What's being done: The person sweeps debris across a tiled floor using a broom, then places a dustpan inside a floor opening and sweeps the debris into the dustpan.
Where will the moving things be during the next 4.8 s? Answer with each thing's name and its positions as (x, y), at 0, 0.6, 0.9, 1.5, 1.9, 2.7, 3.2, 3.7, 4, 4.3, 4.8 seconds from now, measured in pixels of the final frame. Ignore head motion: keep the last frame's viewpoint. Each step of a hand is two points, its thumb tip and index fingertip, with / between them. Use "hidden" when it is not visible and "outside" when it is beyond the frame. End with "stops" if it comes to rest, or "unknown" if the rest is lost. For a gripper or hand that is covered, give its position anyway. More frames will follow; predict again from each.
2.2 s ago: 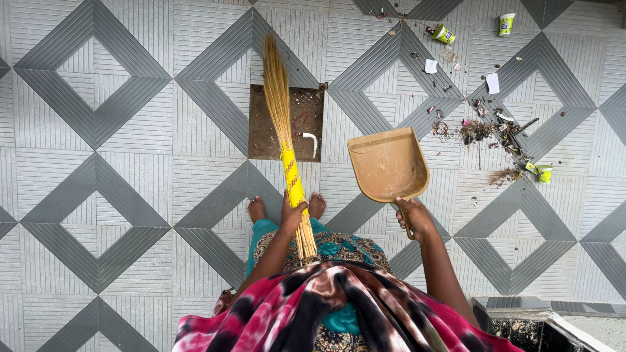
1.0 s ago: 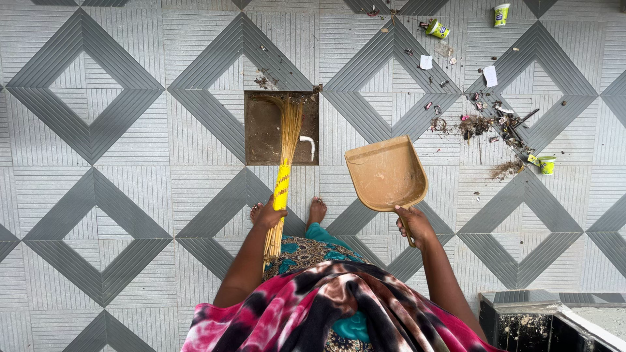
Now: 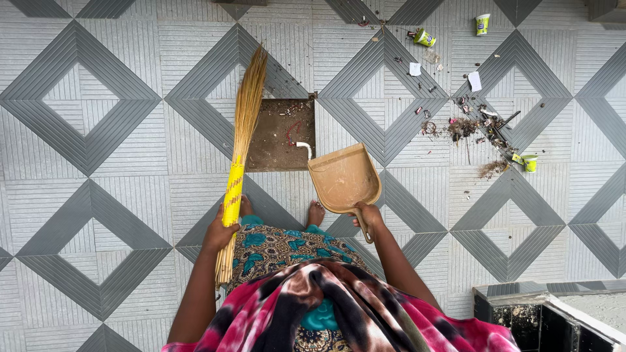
straw broom with yellow handle: (238, 164) (232, 146) (231, 138) (233, 130) (236, 129) stops
tan plastic dustpan: (345, 181) (310, 172) (308, 156) (300, 141) (298, 136) (316, 149) (319, 132) (311, 135) (294, 143) (290, 138) (289, 139)
left hand: (239, 227)/(219, 202) (211, 206)/(205, 176) (207, 195)/(203, 168) (204, 182)/(204, 160) (206, 182)/(206, 160) (212, 181)/(209, 157) (210, 180)/(207, 155) (211, 176)/(208, 151) (211, 177)/(208, 153) (209, 176)/(210, 155) (201, 176)/(213, 157)
right hand: (356, 202)/(352, 208) (316, 188)/(314, 193) (312, 170)/(311, 173) (300, 153)/(298, 154) (299, 148)/(298, 149) (320, 160)/(319, 161) (321, 144)/(318, 146) (317, 150)/(316, 153) (297, 154)/(295, 156) (294, 148)/(292, 148) (290, 148)/(289, 149)

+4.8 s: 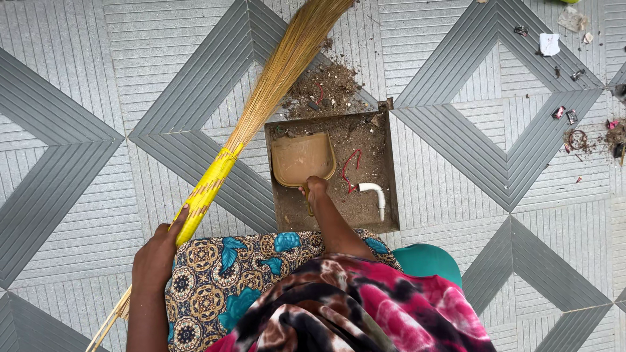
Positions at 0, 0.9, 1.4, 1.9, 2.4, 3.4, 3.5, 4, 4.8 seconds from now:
straw broom with yellow handle: (230, 152) (229, 148) (235, 143) (235, 144) (237, 144) (286, 128) (288, 122) (297, 107) (295, 100)
tan plastic dustpan: (303, 160) (310, 151) (307, 158) (308, 156) (327, 158) (353, 143) (351, 139) (353, 151) (348, 145)
left hand: (168, 245)/(187, 208) (175, 246)/(186, 205) (195, 231)/(193, 195) (199, 233)/(191, 197) (203, 232)/(196, 194) (232, 200)/(240, 166) (233, 195)/(240, 159) (241, 171)/(249, 137) (236, 168)/(245, 133)
right hand: (307, 173)/(304, 175) (310, 172)/(306, 172) (313, 176)/(309, 178) (311, 170)/(309, 171) (331, 179)/(327, 180) (360, 158)/(355, 161) (361, 155)/(359, 156) (365, 167)/(362, 169) (361, 164)/(358, 166)

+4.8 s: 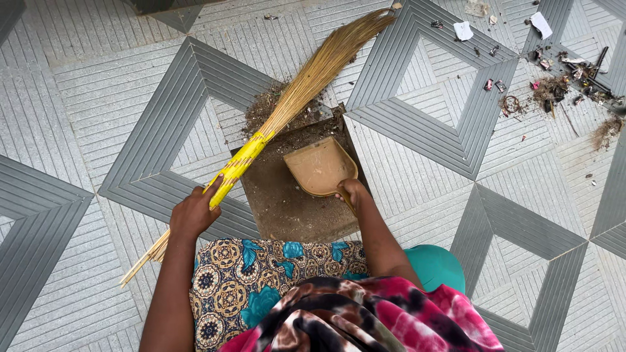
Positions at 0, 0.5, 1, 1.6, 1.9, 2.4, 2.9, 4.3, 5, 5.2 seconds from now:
straw broom with yellow handle: (262, 137) (259, 136) (260, 137) (257, 137) (256, 137) (255, 141) (250, 129) (247, 134) (245, 136) (243, 138)
tan plastic dustpan: (321, 167) (326, 149) (322, 167) (316, 158) (316, 154) (328, 148) (326, 156) (313, 160) (310, 167) (311, 167)
left hand: (218, 211)/(220, 176) (215, 210)/(217, 174) (217, 212)/(218, 174) (212, 215)/(213, 177) (210, 215)/(211, 178) (209, 218)/(210, 180) (201, 212)/(202, 179) (203, 218)/(201, 183) (202, 220)/(198, 187) (200, 224)/(198, 189)
right hand: (337, 182)/(335, 185) (339, 164)/(336, 165) (341, 181)/(339, 185) (329, 172)/(328, 174) (330, 170)/(328, 174) (346, 164)/(343, 168) (339, 171)/(338, 172) (327, 177)/(324, 181) (321, 182)/(319, 184) (322, 180)/(321, 182)

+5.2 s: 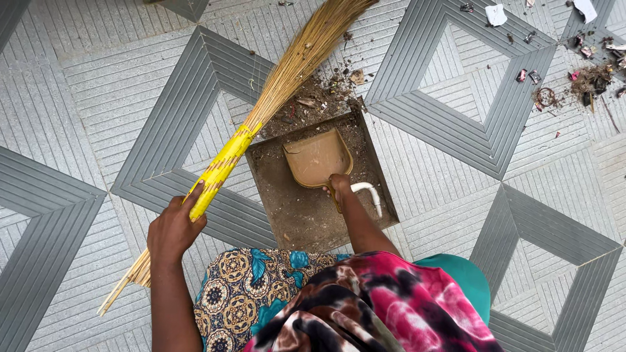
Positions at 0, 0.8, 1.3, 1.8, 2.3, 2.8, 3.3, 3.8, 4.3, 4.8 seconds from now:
tan plastic dustpan: (318, 159) (319, 170) (317, 163) (320, 157) (347, 125) (314, 174) (308, 166) (307, 157) (318, 142) (320, 158)
left hand: (204, 220)/(201, 184) (209, 216)/(207, 182) (209, 217)/(207, 180) (210, 219)/(206, 181) (211, 218)/(207, 182) (212, 221)/(208, 183) (209, 219)/(207, 179) (209, 214)/(207, 178) (214, 213)/(210, 175) (214, 213)/(212, 175)
right hand: (330, 173)/(329, 175) (331, 185)/(330, 186) (329, 175)/(327, 178) (333, 175)/(331, 178) (364, 148)/(363, 152) (326, 188)/(324, 192) (317, 180)/(315, 185) (320, 172)/(318, 175) (333, 160)/(332, 166) (328, 168)/(326, 171)

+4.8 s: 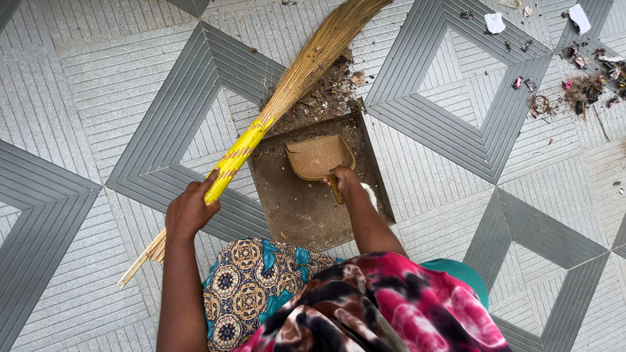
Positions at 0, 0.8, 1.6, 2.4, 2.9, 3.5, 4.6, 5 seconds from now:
straw broom with yellow handle: (260, 126) (260, 124) (263, 126) (263, 124) (264, 123) (265, 126) (267, 110) (271, 117)
tan plastic dustpan: (320, 157) (319, 138) (343, 145) (351, 152) (370, 158) (378, 128) (408, 125) (374, 121)
right hand: (327, 167)/(325, 170) (339, 164)/(337, 169) (363, 134)/(373, 130) (357, 127)/(368, 117) (380, 150)/(397, 133) (398, 143)/(420, 127) (416, 158)/(431, 151) (369, 158)/(379, 152)

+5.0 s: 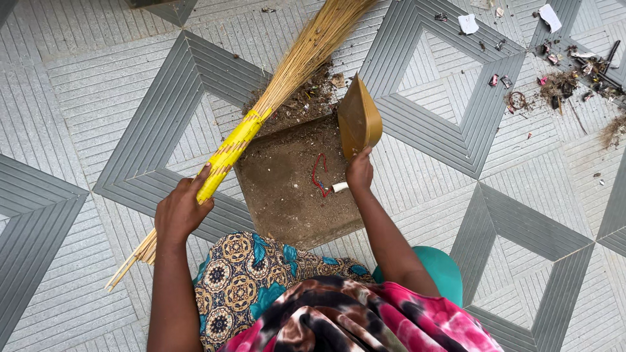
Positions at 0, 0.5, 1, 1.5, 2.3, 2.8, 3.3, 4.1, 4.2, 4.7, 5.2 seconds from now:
straw broom with yellow handle: (255, 116) (258, 121) (258, 120) (258, 121) (263, 124) stops
tan plastic dustpan: (359, 120) (361, 124) (366, 126) (362, 127) (354, 135) (358, 131) (368, 120) (366, 127) (359, 122) (358, 122) (354, 132)
left hand: (211, 203)/(207, 165) (216, 207)/(212, 168) (218, 207)/(212, 166) (219, 208)/(213, 167) (221, 208)/(215, 168) stops
right hand: (356, 157)/(365, 151) (353, 169)/(362, 157) (354, 169)/(366, 158) (355, 167)/(364, 158) (350, 171)/(360, 161) (354, 163)/(365, 156) (362, 160)/(376, 152) (356, 166)/(369, 158) (352, 163)/(364, 152) (351, 161)/(362, 151) (347, 167)/(357, 155)

